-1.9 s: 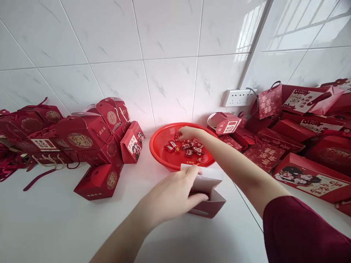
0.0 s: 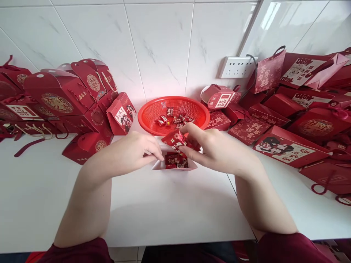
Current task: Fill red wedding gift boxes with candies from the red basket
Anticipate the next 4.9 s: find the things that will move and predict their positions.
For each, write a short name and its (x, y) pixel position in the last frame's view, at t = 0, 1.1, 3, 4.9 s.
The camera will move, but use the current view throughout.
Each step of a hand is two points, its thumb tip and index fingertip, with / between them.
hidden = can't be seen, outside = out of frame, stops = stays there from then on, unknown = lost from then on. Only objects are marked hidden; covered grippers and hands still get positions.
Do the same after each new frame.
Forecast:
red gift box with small emblem: (175, 161) (166, 149) hidden (110, 134)
left hand: (156, 156)/(159, 170) (159, 137)/(163, 123) unknown
right hand: (183, 149)/(182, 142) (181, 139)/(172, 121) (187, 138)/(182, 141) (191, 138)/(189, 143)

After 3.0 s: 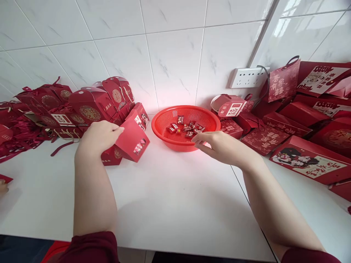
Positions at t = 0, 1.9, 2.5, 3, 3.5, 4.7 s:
red gift box with cartoon couple: (309, 161) (309, 161) (309, 161) (309, 161) (309, 161) (221, 159)
right hand: (198, 144)/(194, 147) (202, 145)/(200, 149) (202, 145)/(201, 149) (202, 146)/(200, 149) (242, 123)/(236, 124) (236, 160)/(225, 164)

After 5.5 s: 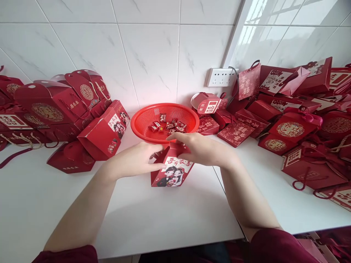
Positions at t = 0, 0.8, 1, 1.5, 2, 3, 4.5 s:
red gift box with cartoon couple: (172, 168) (179, 165) (175, 170) (178, 167) (162, 161) (162, 155) (168, 170)
small red wrapped candies: hidden hidden hidden hidden hidden (175, 124) (164, 165)
left hand: (168, 166)/(166, 162) (166, 158)/(160, 168) (168, 161)/(161, 171) (174, 168)/(169, 177) (161, 152)/(167, 153) (165, 165)/(172, 150) (170, 181)/(170, 168)
right hand: (183, 155)/(171, 146) (188, 143)/(185, 155) (187, 146)/(181, 155) (179, 150)/(170, 147) unknown

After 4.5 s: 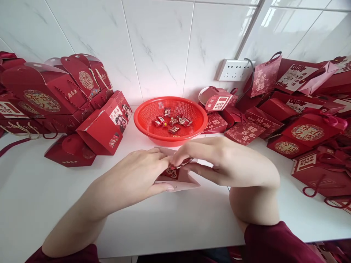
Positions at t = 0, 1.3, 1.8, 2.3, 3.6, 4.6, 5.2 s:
red gift box with cartoon couple: (178, 174) (184, 168) (190, 176) (184, 162) (185, 167) (173, 179) (171, 174)
red candy with yellow lettering: hidden hidden hidden hidden hidden (184, 151) (175, 169)
left hand: (179, 186)/(179, 169) (176, 187)/(181, 184) (200, 212)/(199, 217) (171, 175)/(169, 187) (173, 176)/(176, 189) (176, 148)/(170, 160) (170, 153)/(165, 162)
right hand: (188, 166)/(177, 167) (196, 168)/(189, 176) (193, 195)/(181, 200) (189, 161)/(186, 170) unknown

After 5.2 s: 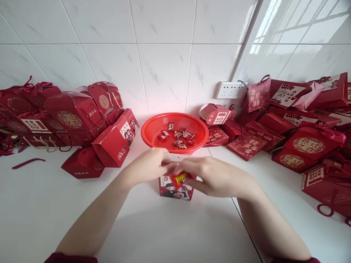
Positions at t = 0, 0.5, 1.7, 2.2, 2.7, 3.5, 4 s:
red gift box with cartoon couple: (177, 184) (185, 196) (184, 193) (183, 187) (182, 181) (185, 186) (192, 204)
red candy with yellow lettering: (180, 178) (204, 231) hidden hidden hidden hidden hidden
orange-red wrapped candy: hidden hidden hidden hidden (175, 140) (190, 163) (203, 181)
left hand: (176, 164)/(171, 173) (173, 209)/(170, 198) (171, 204)/(176, 197) unknown
right hand: (189, 179)/(176, 177) (212, 226)/(203, 235) (179, 146)/(181, 144) (182, 146)/(182, 142) (179, 138)/(179, 137) (187, 173)/(189, 165) (221, 181)/(202, 203)

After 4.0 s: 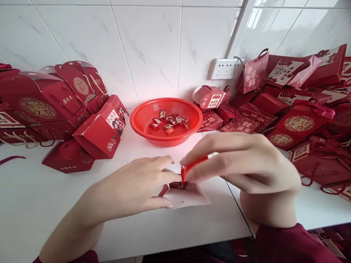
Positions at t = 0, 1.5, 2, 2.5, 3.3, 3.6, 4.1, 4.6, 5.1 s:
red gift box with cartoon couple: (184, 190) (172, 160) (168, 155) (167, 155) (166, 156) (166, 156) (148, 168) (84, 169) (78, 163)
left hand: (177, 203)/(181, 186) (158, 146)/(159, 138) (163, 146)/(155, 149) (160, 135)/(145, 143) (164, 140)/(152, 148) (164, 143)/(157, 151) (138, 158)/(124, 171) (65, 165)/(64, 174) (139, 155)/(139, 141)
right hand: (212, 165)/(190, 191) (183, 144)/(175, 135) (175, 140)/(172, 145) (173, 141)/(170, 146) (171, 142)/(179, 145) (171, 144)/(176, 148) (171, 148)/(172, 149) (208, 133)/(206, 134) (263, 112)/(260, 114)

